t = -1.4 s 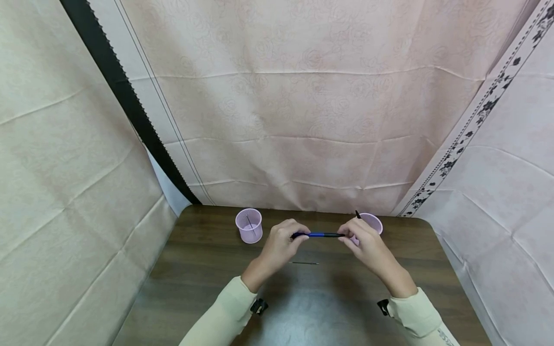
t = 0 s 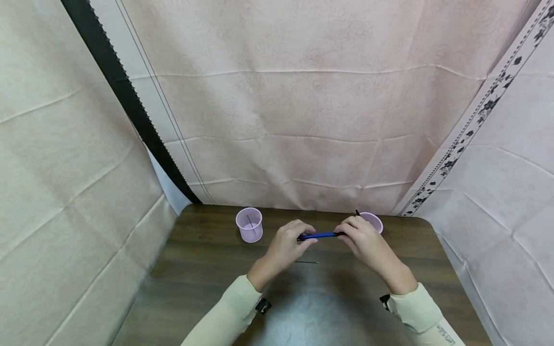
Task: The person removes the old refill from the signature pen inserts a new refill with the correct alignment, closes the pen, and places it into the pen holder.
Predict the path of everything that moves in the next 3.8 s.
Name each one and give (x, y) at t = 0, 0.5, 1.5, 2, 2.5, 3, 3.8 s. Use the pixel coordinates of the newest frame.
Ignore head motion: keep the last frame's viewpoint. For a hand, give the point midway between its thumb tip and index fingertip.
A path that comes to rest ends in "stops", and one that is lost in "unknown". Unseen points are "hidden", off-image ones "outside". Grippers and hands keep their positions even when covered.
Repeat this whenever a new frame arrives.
blue pen barrel: (317, 235) (330, 229) (364, 217) (380, 220) (372, 225) (370, 228) (367, 230)
black pen section with refill: (338, 234) (356, 228) (388, 217) (399, 218) (385, 218) (380, 221) (375, 224)
left hand: (314, 237) (304, 235) (303, 256) (304, 260) (303, 258) (304, 258) (313, 254)
right hand: (335, 234) (352, 228) (387, 218) (400, 217) (387, 214) (378, 217) (375, 222)

